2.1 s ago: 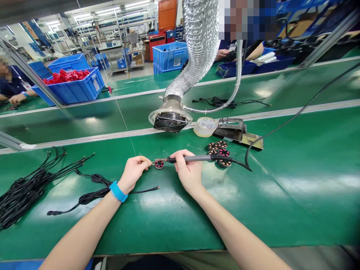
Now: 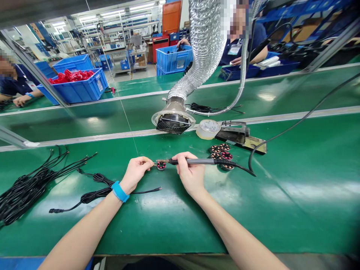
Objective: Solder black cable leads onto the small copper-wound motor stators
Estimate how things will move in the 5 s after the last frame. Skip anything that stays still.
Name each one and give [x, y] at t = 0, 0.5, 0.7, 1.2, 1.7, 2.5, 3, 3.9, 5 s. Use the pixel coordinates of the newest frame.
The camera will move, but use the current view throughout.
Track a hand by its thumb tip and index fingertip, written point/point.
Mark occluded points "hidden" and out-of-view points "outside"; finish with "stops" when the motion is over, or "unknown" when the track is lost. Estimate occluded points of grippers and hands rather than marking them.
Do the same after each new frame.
soldering iron: [197, 161] [197, 161] [196, 161] [178, 166] [169, 168] [182, 167] [197, 169] stops
right hand: [179, 154]/[173, 160] [179, 154]/[173, 160] [178, 154]/[172, 160] [164, 160]/[160, 154] [161, 163]/[154, 154] [168, 158]/[165, 153] [177, 161]/[172, 168] stops

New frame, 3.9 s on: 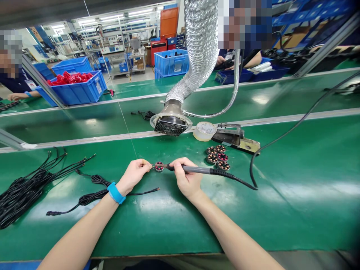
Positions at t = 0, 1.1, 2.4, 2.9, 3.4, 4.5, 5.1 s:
soldering iron: [195, 170] [194, 169] [166, 172] [166, 175] [169, 173] [194, 173] [199, 172]
right hand: [176, 162]/[171, 168] [175, 162]/[170, 168] [158, 166]/[152, 156] [159, 168]/[151, 159] [160, 167]/[154, 156] [175, 165]/[171, 174] [180, 162]/[174, 171]

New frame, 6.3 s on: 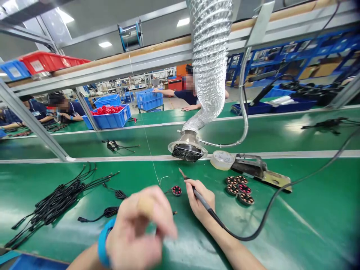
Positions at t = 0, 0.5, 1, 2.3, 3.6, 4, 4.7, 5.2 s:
soldering iron: [200, 197] [198, 197] [190, 193] [187, 193] [189, 198] [190, 198] [186, 192] [185, 189]
bundled black cable: [112, 146] [112, 146] [112, 146] [98, 148] [47, 185] [76, 203] [82, 194] hidden
right hand: [188, 184]/[184, 182] [187, 183]/[182, 181] [183, 183]/[180, 175] [180, 186]/[176, 179] [179, 189]/[177, 180] [182, 189]/[178, 180] [182, 191]/[175, 175] [182, 190]/[175, 173]

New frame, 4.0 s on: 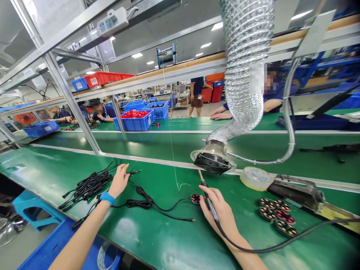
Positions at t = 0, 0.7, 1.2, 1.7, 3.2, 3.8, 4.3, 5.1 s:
soldering iron: [211, 207] [208, 200] [207, 197] [209, 196] [206, 193] [205, 194] [208, 200] [206, 199]
copper-wound motor stator: [195, 199] [197, 194] [201, 192] [203, 191] [201, 185] [200, 186] [202, 192] [198, 188]
bundled black cable: [142, 192] [142, 192] [144, 189] [146, 186] hidden [178, 190] [160, 191] [155, 166]
bundled black cable: [106, 187] [110, 182] hidden hidden hidden hidden hidden hidden
left hand: [127, 175]/[129, 167] [113, 186]/[112, 172] [162, 181]/[164, 175] [199, 191]/[192, 194] [200, 186]/[197, 187] [184, 176]/[180, 176] [162, 163]/[163, 164] [149, 166]/[151, 163]
right hand: [203, 197]/[200, 187] [202, 199]/[197, 181] [203, 198]/[197, 179] [205, 197]/[199, 178] [201, 192]/[198, 177] [202, 187]/[198, 174] [201, 197]/[197, 180] [201, 194]/[196, 180]

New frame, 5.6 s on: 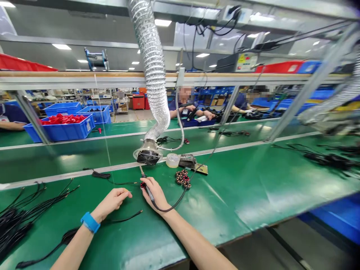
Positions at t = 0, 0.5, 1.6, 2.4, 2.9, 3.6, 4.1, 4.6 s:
soldering iron: [149, 192] [172, 182] [194, 185] [160, 196] [154, 196] stops
copper-wound motor stator: hidden hidden [188, 181] [158, 193] [145, 193] [147, 191] stops
left hand: [131, 192]/[132, 200] [135, 202]/[134, 209] [146, 194]/[144, 196] [143, 186]/[144, 194] [141, 187]/[140, 195] [142, 190]/[142, 193] [145, 189]/[141, 194] [144, 185]/[142, 190]
right hand: [145, 189]/[141, 180] [165, 179]/[162, 175] [188, 184]/[188, 174] [155, 194]/[153, 184] [148, 198]/[143, 184] stops

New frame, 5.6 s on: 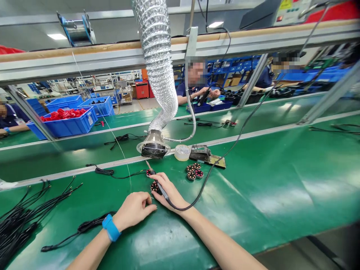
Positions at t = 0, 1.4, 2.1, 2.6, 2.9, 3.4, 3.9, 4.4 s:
left hand: [154, 204]/[149, 207] [150, 190]/[149, 192] [151, 189]/[149, 192] [150, 191]/[148, 194] [155, 194]/[149, 201] [151, 191]/[148, 197] [150, 193]/[146, 199] [149, 187]/[147, 190]
right hand: [156, 192]/[149, 177] [152, 187]/[151, 174] [152, 187]/[151, 174] [151, 190]/[149, 178] [152, 188]/[149, 179] [152, 191]/[149, 178] [151, 193]/[149, 180] [158, 183]/[153, 177]

